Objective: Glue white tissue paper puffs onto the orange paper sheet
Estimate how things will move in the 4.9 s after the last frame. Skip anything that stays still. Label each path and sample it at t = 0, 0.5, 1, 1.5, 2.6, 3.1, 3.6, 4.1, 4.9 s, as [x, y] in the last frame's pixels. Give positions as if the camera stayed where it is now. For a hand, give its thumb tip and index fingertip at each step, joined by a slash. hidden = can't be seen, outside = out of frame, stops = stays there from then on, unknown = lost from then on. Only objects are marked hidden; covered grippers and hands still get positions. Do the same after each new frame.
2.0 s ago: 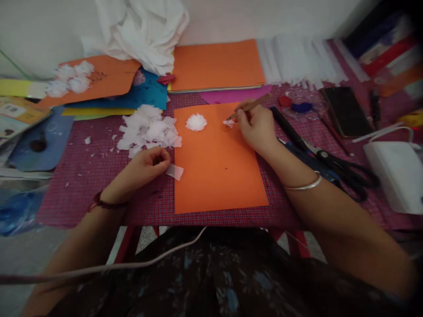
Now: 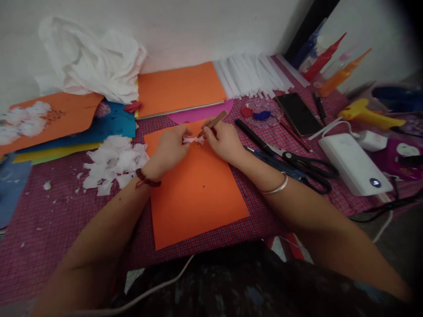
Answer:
flat wooden stick: [212, 123] [212, 122] [217, 114] [198, 110] [178, 121] [193, 102] [210, 124] [213, 124] [214, 124]
white tissue paper square: [189, 140] [186, 124] [193, 137] [192, 137] hidden hidden hidden hidden hidden
left hand: [187, 142]/[191, 138] [181, 131]/[189, 125] [189, 143]/[195, 133] [189, 143]/[196, 136] [197, 173]/[204, 176] unknown
right hand: [204, 128]/[201, 131] [204, 126]/[200, 129] [207, 118]/[203, 119] [193, 118]/[192, 121] [185, 127]/[186, 133] [191, 109]/[188, 113] [201, 127]/[202, 131] [206, 124]/[207, 127] [204, 130]/[203, 130]

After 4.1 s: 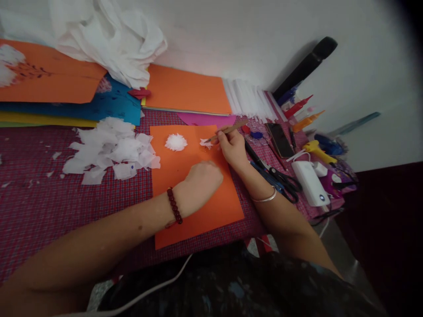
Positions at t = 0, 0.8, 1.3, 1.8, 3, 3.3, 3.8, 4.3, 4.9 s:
flat wooden stick: [224, 132] [224, 133] [229, 132] [234, 130] [281, 115] [259, 125] [246, 133] [244, 135] [245, 136]
white tissue paper square: hidden hidden hidden hidden hidden [90, 144] [204, 153] [202, 147] [205, 145]
left hand: [205, 174]/[207, 175] [204, 174]/[207, 175] [207, 175]/[214, 170] [212, 180]/[214, 184] [112, 169]/[113, 171] [95, 155]/[96, 154] [204, 149]/[202, 149] [199, 145]/[199, 147] [201, 142]/[202, 144]
right hand: [218, 131]/[217, 133] [214, 135]/[212, 135] [224, 124]/[226, 132] [230, 121]/[229, 129] [274, 111]/[271, 116] [250, 119]/[245, 127] [240, 127]/[235, 134] [238, 131]/[232, 136] [237, 133]/[229, 138]

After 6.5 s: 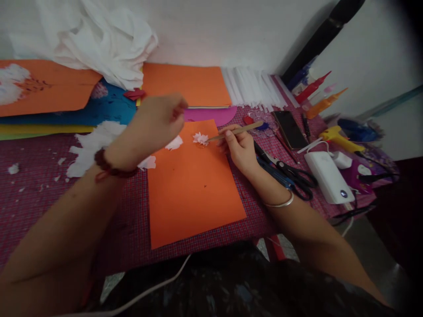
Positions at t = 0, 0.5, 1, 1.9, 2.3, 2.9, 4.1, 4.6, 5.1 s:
flat wooden stick: [235, 132] [232, 132] [234, 133] [234, 134] [231, 135] [224, 136] [223, 137] [213, 152] [236, 129]
white tissue paper square: hidden hidden hidden [114, 168] [149, 154] [182, 134] [201, 137] hidden hidden
left hand: [179, 119]/[188, 113] [111, 166]/[114, 168] [109, 177]/[111, 180] [121, 169]/[117, 163] [154, 153]/[144, 152] [187, 135]/[183, 140] [199, 138]/[197, 143] [188, 127]/[192, 132] unknown
right hand: [224, 130]/[219, 135] [220, 132]/[216, 135] [221, 132]/[218, 136] [221, 133]/[218, 137] [222, 132]/[217, 137] [214, 135]/[208, 140] [214, 136]/[208, 142] [205, 148]/[199, 146] [228, 123]/[226, 130]

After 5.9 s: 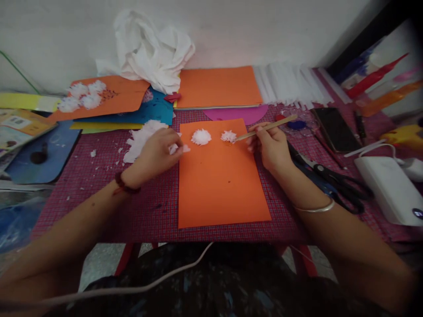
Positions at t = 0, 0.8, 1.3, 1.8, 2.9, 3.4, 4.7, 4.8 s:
flat wooden stick: [265, 129] [261, 130] [260, 129] [263, 130] [274, 127] [258, 133] [264, 129] [267, 129]
white tissue paper square: [183, 149] [220, 128] [227, 141] [230, 139] hidden hidden hidden hidden
white tissue paper square: hidden hidden hidden hidden hidden [162, 161] [196, 139] [213, 132]
left hand: [181, 147]/[180, 152] [219, 127]/[216, 126] [226, 140]/[225, 141] [226, 137]/[227, 135] unknown
right hand: [254, 124]/[253, 131] [250, 127]/[247, 132] [249, 125]/[246, 130] [255, 125]/[248, 133] [269, 117]/[258, 128] [246, 131]/[244, 140] [256, 125]/[250, 134] [258, 124]/[251, 133]

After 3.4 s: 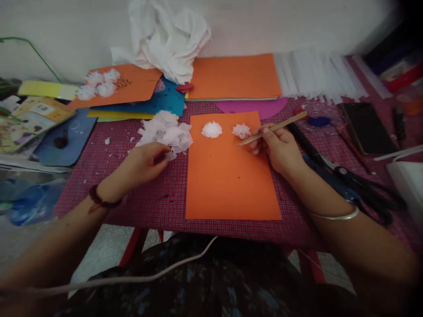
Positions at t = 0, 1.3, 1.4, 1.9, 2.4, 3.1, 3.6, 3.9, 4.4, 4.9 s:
flat wooden stick: [272, 129] [280, 124] [284, 124] [280, 123] [276, 123] [273, 123] [278, 124] [272, 128] [249, 152] [281, 124]
white tissue paper square: [171, 152] [205, 131] [224, 125] [229, 126] [231, 131] [243, 138] [245, 133] [243, 133] hidden hidden
left hand: [167, 158]/[171, 154] [208, 131]/[198, 129] [223, 127]/[219, 121] [230, 127]/[226, 130] [230, 131]/[229, 129] [241, 136]/[237, 137] [238, 132]/[235, 133] [240, 127]/[238, 131] [230, 126]/[234, 126] [223, 92]/[230, 87]
right hand: [259, 126]/[256, 136] [272, 119]/[263, 130] [274, 118]/[264, 128] [266, 119]/[262, 129] [262, 119]/[256, 127] [258, 120]/[255, 128] [265, 120]/[258, 129] [258, 128]/[250, 135] [247, 146]/[241, 148] [270, 119]/[266, 129]

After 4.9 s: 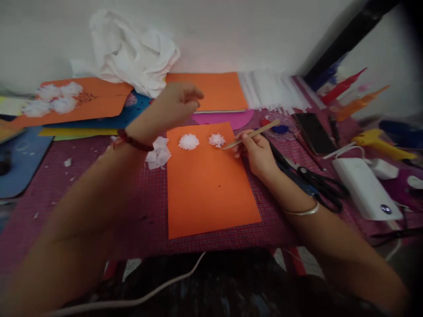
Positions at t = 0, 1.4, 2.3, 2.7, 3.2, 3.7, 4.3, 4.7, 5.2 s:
flat wooden stick: [251, 136] [250, 137] [248, 139] [258, 136] [239, 146] [258, 137] [244, 141] stops
white tissue paper square: hidden [148, 153] [214, 143] [219, 144] [219, 139] hidden hidden hidden hidden
white tissue paper square: hidden [179, 191] [179, 191] [179, 191] [179, 191] [179, 191] [182, 189] [180, 174] [210, 132]
left hand: [197, 109]/[203, 104] [154, 157]/[146, 156] [210, 144]/[211, 147] [212, 145]/[214, 143] [209, 133]/[210, 131] [194, 117]/[199, 114] [174, 201]/[185, 197] [178, 174]/[176, 179] [207, 136]/[207, 135]
right hand: [241, 132]/[239, 140] [236, 136]/[235, 143] [235, 135]/[232, 139] [243, 131]/[238, 138] [229, 145]/[222, 148] [241, 135]/[236, 143] [231, 140]/[230, 148] [233, 141]/[230, 146] [230, 140]/[225, 141]

